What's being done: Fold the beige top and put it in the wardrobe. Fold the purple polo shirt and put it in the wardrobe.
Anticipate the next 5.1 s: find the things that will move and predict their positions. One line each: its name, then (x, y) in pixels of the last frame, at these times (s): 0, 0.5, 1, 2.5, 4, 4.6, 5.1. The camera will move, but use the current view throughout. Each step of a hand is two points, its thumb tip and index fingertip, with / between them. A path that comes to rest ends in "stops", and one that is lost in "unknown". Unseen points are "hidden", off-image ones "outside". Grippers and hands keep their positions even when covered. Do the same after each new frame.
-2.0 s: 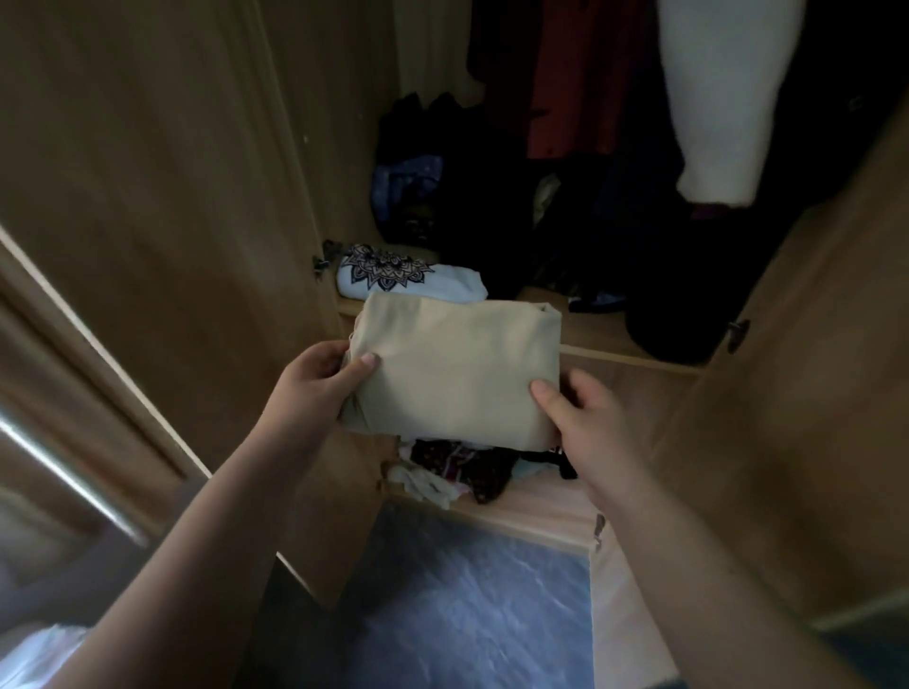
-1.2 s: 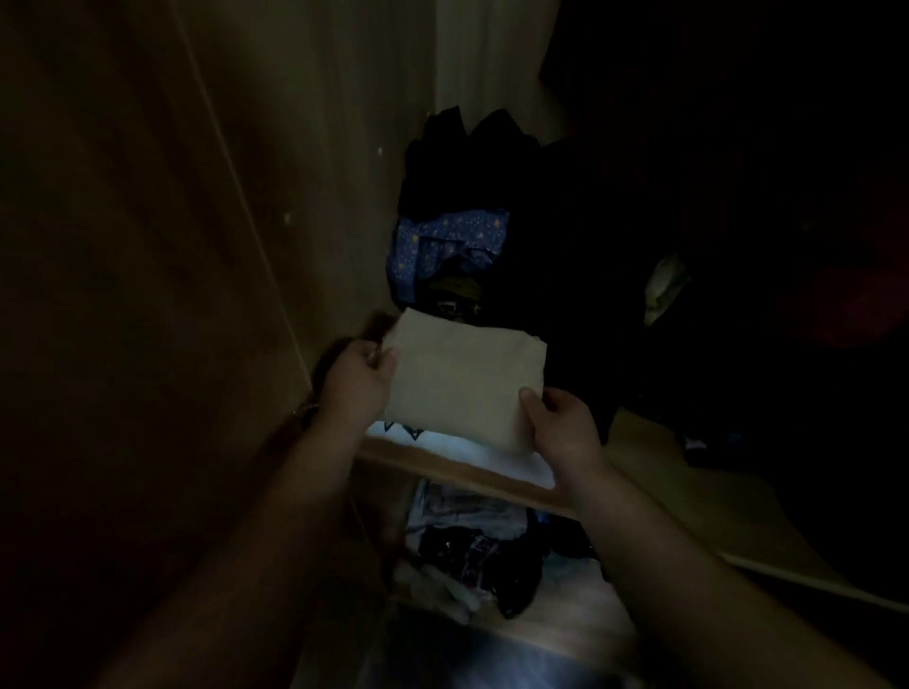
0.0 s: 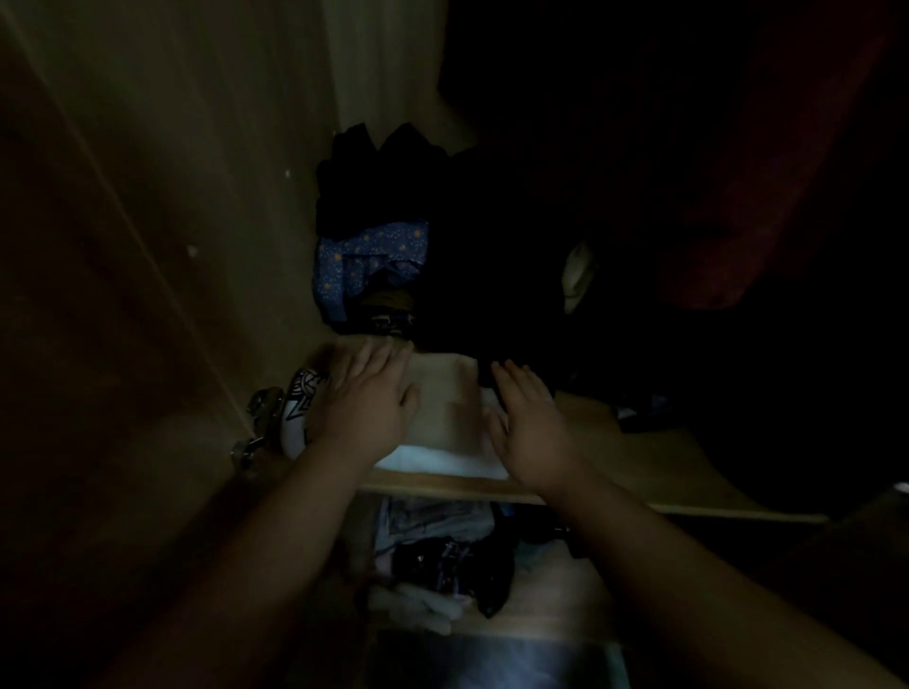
folded beige top: (415, 402) (409, 447) (409, 447) hidden hidden hidden hidden
left hand: (413, 382)/(405, 342) outside/(607, 585) unknown
right hand: (485, 407)/(497, 372) outside/(850, 662) unknown

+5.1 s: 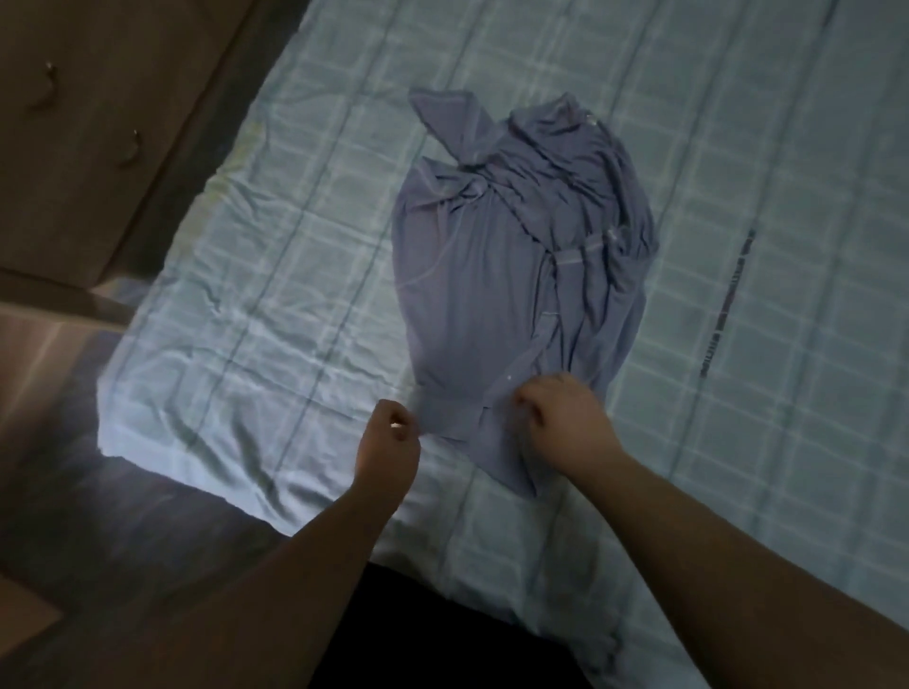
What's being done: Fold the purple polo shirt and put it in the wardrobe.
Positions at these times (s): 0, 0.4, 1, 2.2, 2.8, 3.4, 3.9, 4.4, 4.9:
purple polo shirt: (523, 284) (523, 270) (539, 197) hidden hidden hidden hidden hidden hidden
left hand: (411, 439)/(412, 423) (395, 424)/(394, 410) (463, 413)/(423, 325) unknown
right hand: (535, 413)/(520, 412) (440, 423)/(398, 387) (500, 274)/(479, 262) unknown

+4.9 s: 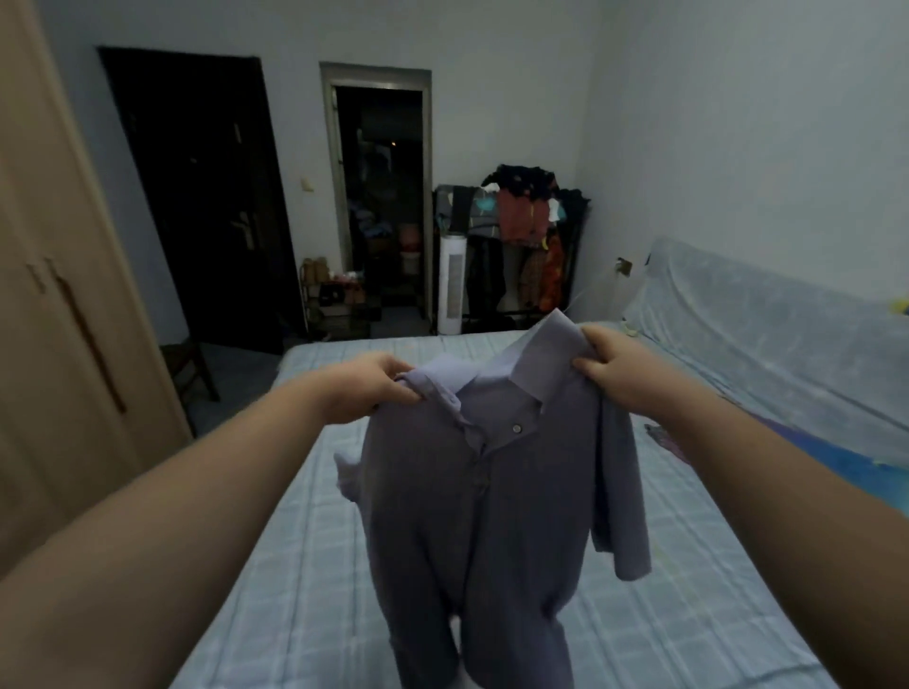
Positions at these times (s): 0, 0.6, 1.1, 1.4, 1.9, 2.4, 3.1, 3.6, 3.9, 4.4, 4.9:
purple polo shirt: (490, 504) (431, 488) (434, 548) (438, 562) (422, 531) (445, 515) (442, 560) (442, 577) (442, 577) (443, 574) (445, 586)
left hand: (419, 401)/(426, 392) (349, 338)/(335, 339) (317, 375)/(318, 378) (329, 372)/(306, 394) (288, 380)/(242, 394) (361, 390)/(332, 403) (387, 477)/(371, 477) (387, 509)/(386, 492) (398, 636)/(398, 618) outside outside
right hand: (570, 360)/(559, 346) (541, 311)/(549, 318) (561, 351)/(568, 363) (576, 357)/(581, 384) (584, 356)/(610, 362) (498, 370)/(512, 377) (465, 463)/(474, 465) (467, 500)/(469, 490) (487, 627)/(484, 611) outside/(521, 644) outside/(564, 671)

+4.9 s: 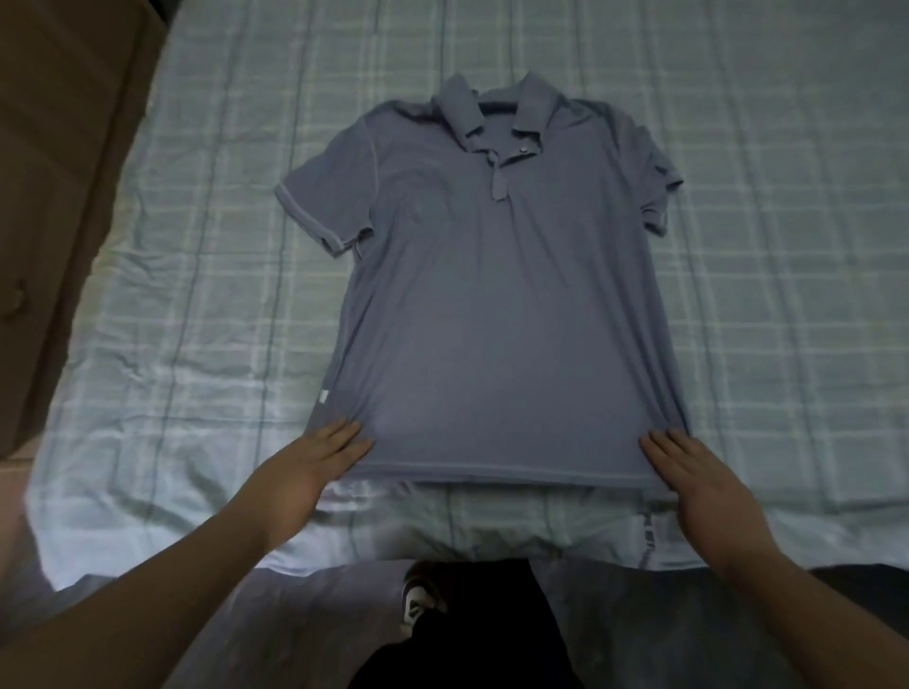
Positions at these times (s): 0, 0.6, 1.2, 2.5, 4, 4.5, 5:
purple polo shirt: (500, 296) (494, 294) (494, 294) (519, 240) (479, 239) (480, 230) (485, 239)
left hand: (293, 494)/(364, 440) (355, 477)/(404, 415) (599, 224)/(609, 189) (668, 192)/(659, 162) (372, 199)/(359, 177) (297, 194)/(292, 204) (269, 179)/(269, 181)
right hand: (713, 516)/(656, 443) (693, 492)/(660, 417) (707, 223)/(709, 207) (699, 179)/(694, 193) (451, 197)/(455, 208) (359, 206)/(370, 181) (339, 222)/(352, 185)

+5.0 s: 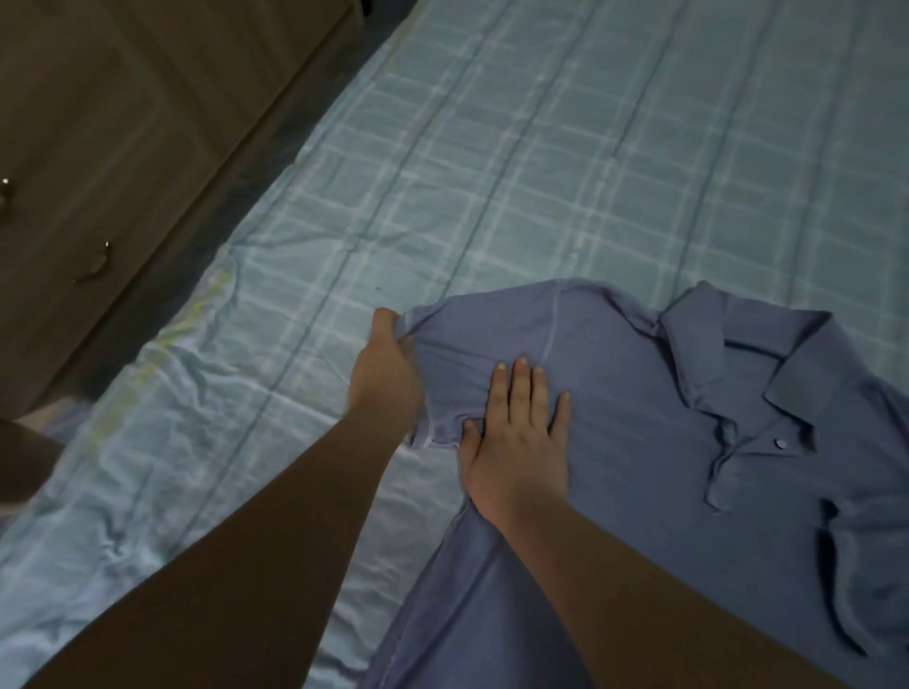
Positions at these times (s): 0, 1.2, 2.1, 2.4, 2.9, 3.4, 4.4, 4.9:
purple polo shirt: (675, 540) (622, 589) (622, 589) (622, 589) (651, 578) (661, 587) (701, 590) outside
left hand: (405, 332)/(404, 337) outside (701, 663)/(713, 591) (725, 412)/(694, 367) (712, 330)/(669, 283) (623, 395)/(643, 387) (707, 434)/(686, 379) (657, 684)/(635, 598)
right hand: (471, 419)/(509, 366) outside outside/(830, 632) (810, 448)/(844, 413) (846, 387)/(849, 358) (908, 494)/outside (822, 478)/(828, 429) outside

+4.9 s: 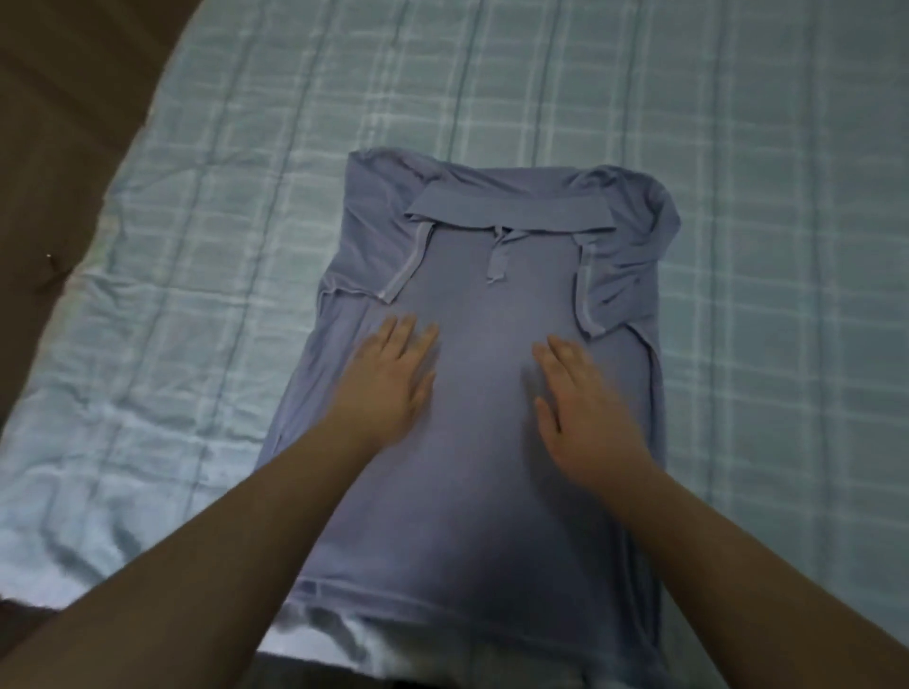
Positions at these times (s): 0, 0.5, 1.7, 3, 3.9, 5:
purple polo shirt: (483, 391) (461, 410) (462, 482) (496, 328) (491, 323) (509, 304)
left hand: (427, 371)/(425, 337) (262, 537)/(239, 508) (102, 550)/(130, 537) (413, 273)/(404, 239) (413, 368)/(405, 329) (650, 260)/(642, 246)
right hand: (544, 397)/(547, 350) (609, 623)/(635, 605) (883, 596)/(863, 558) (608, 266)/(627, 235) (608, 398)/(624, 359) (660, 411)/(677, 417)

